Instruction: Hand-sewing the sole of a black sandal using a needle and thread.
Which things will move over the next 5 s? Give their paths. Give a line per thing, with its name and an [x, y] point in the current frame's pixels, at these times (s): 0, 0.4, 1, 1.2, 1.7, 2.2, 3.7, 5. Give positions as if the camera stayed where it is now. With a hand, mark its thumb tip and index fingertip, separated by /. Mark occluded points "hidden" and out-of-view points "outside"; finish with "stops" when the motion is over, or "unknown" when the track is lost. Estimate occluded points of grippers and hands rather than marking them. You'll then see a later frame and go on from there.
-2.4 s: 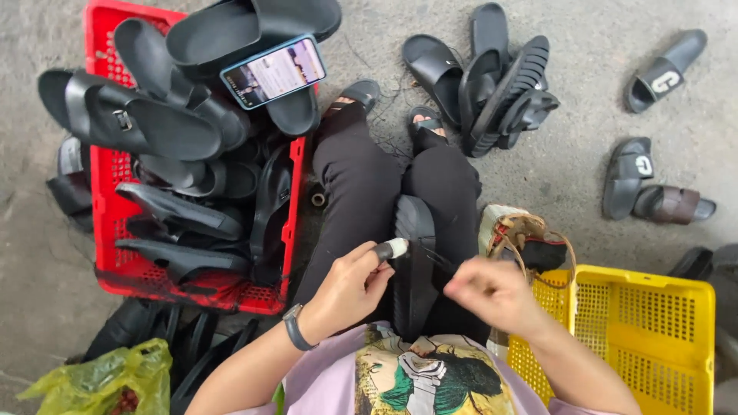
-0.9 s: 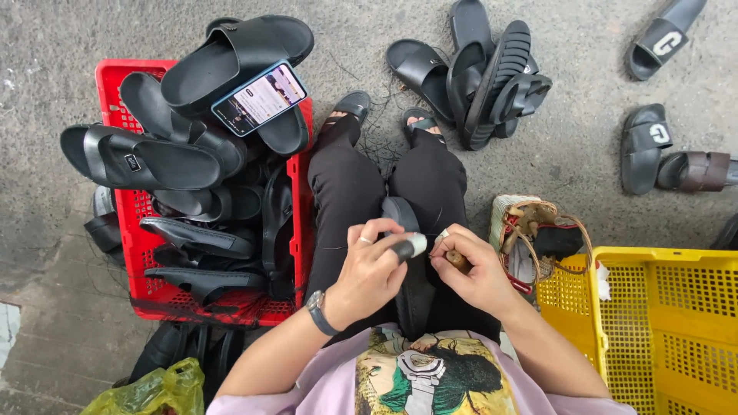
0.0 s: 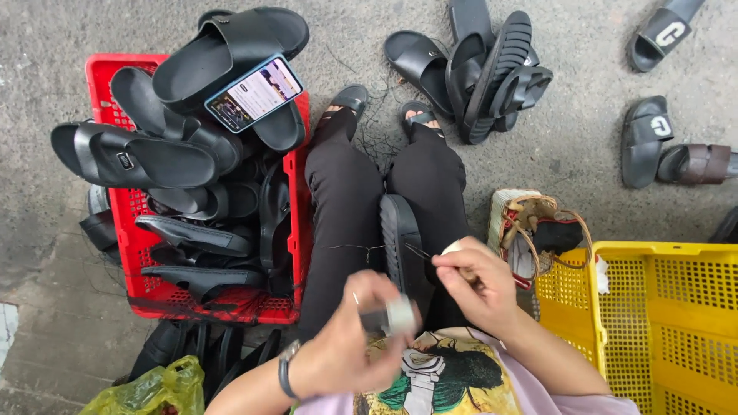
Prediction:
black slide sandal with small square badge: [405, 254] [405, 254] [405, 254] [405, 254] [405, 254] [405, 254] [405, 254] [387, 262]
wooden-handled sewing awl: [452, 267] [449, 273] [447, 275] [448, 270] [459, 250] hidden [445, 271] hidden
red-handled thread snips: hidden hidden hidden hidden hidden [500, 264] [418, 249] [524, 260]
black sewing thread: [352, 247] [425, 248] hidden hidden hidden hidden hidden hidden
left hand: [396, 334]/[413, 320] [401, 259]/[375, 245] [303, 252]/[354, 239] [368, 265]/[372, 284] [340, 283]/[341, 279] [410, 260]/[389, 232] [377, 254]/[364, 245] [402, 307]/[371, 290]
right hand: [436, 273]/[431, 265] [428, 270]/[419, 263] [438, 269]/[419, 263] [438, 264]/[420, 260] [450, 252]/[438, 246] [495, 279]/[503, 264] [429, 248]/[422, 229] [526, 257]/[534, 240]

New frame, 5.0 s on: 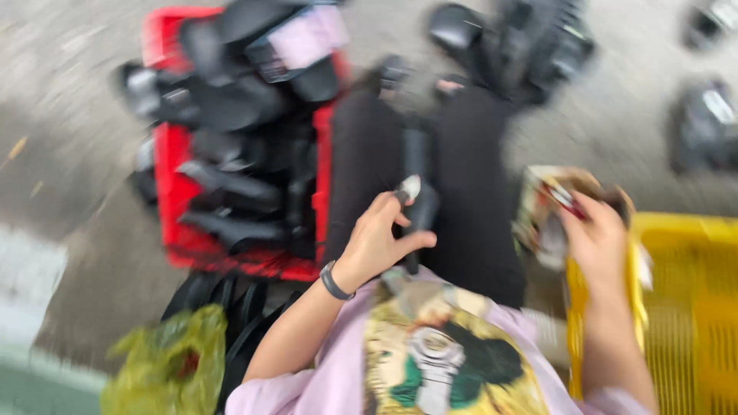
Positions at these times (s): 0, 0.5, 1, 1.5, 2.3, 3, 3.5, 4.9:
black slide sandal with small square badge: [417, 198] [413, 178] [341, 229] [173, 239] [224, 214] stops
black slide sandal with metal emblem: [459, 37] [459, 37] [459, 37] [459, 37] [459, 37] [419, 148] [419, 191] [436, 206]
wooden-handled sewing awl: hidden hidden hidden [585, 198] [461, 65] [497, 132] hidden [441, 284]
red-handled thread snips: [564, 198] [542, 246] [521, 239] [535, 259] stops
left hand: [430, 236]/[400, 217] [425, 233]/[420, 198] [293, 247]/[294, 208] [193, 267]/[179, 243] [359, 236]/[352, 236] [345, 202]/[364, 180] [421, 273]/[398, 245] [426, 302]/[404, 282]
right hand: [565, 216]/[575, 198] [538, 257]/[541, 246] [517, 248]/[525, 245] [575, 205]/[583, 195] [451, 32]/[450, 33] [483, 133]/[479, 132] [428, 253]/[435, 214] [440, 293]/[441, 283]

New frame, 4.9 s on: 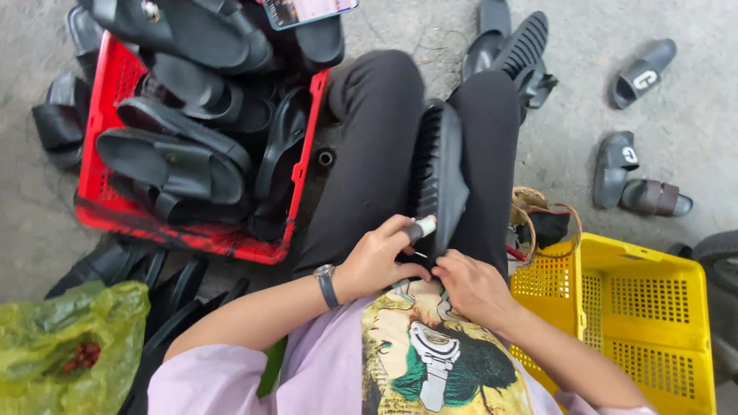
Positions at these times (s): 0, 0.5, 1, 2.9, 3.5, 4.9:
wooden-handled sewing awl: [439, 262] hidden hidden hidden hidden [458, 263]
black sewing thread: hidden [372, 252] [353, 229] [375, 232] [487, 270] [352, 239]
left hand: [434, 275]/[409, 253] [456, 323]/[452, 285] [425, 279]/[424, 275] [284, 150]/[300, 168] [341, 229]/[328, 220] [434, 281]/[437, 277]
right hand: [438, 271]/[440, 261] [441, 286]/[441, 265] [453, 273]/[449, 260] unknown

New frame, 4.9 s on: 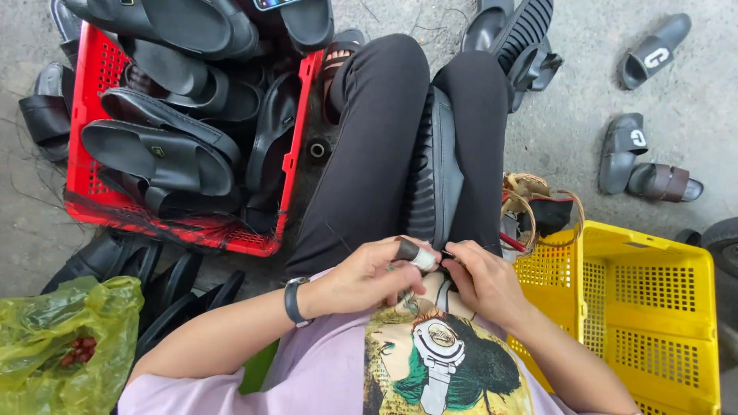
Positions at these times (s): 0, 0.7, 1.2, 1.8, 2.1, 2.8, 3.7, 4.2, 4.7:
wooden-handled sewing awl: [450, 256] [460, 265] [468, 273] hidden hidden hidden [445, 250] hidden hidden
black sewing thread: [337, 234] [360, 226] [366, 227] [482, 266] [466, 269] [416, 187] [362, 206] [338, 214] [353, 225]
left hand: [422, 277]/[425, 272] [448, 262]/[431, 260] [450, 283]/[440, 281] [440, 267]/[453, 225] [431, 277]/[412, 230] [399, 112]/[399, 142] [430, 258]/[402, 241] [428, 251]/[419, 236] [424, 268]/[414, 277]
right hand: [447, 264]/[445, 244] [509, 290]/[480, 261] [465, 281]/[460, 277] [538, 317]/[523, 311] [521, 305]/[513, 278] [459, 259]/[444, 246] [450, 260]/[441, 242] [480, 267]/[452, 243] [540, 287]/[517, 273]

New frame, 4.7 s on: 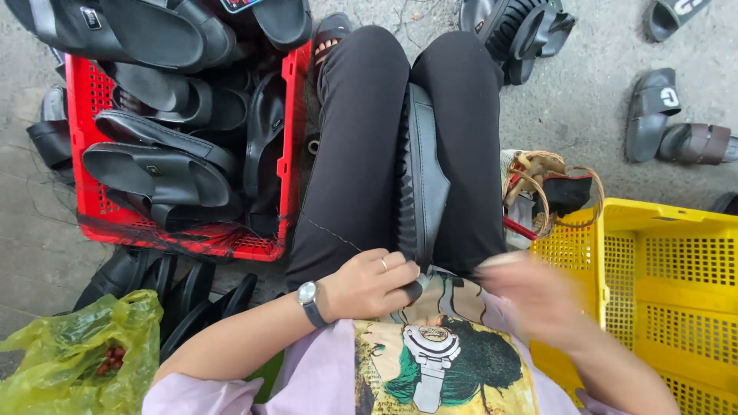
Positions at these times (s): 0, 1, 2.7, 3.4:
black sewing thread: [340, 237] [370, 200] [466, 223] [317, 224]
left hand: [412, 281]/[402, 291] [338, 149]/[316, 144] [415, 265]/[400, 279] [414, 261]/[388, 255]
right hand: [541, 289]/[517, 273] [473, 258]/[437, 241] unknown

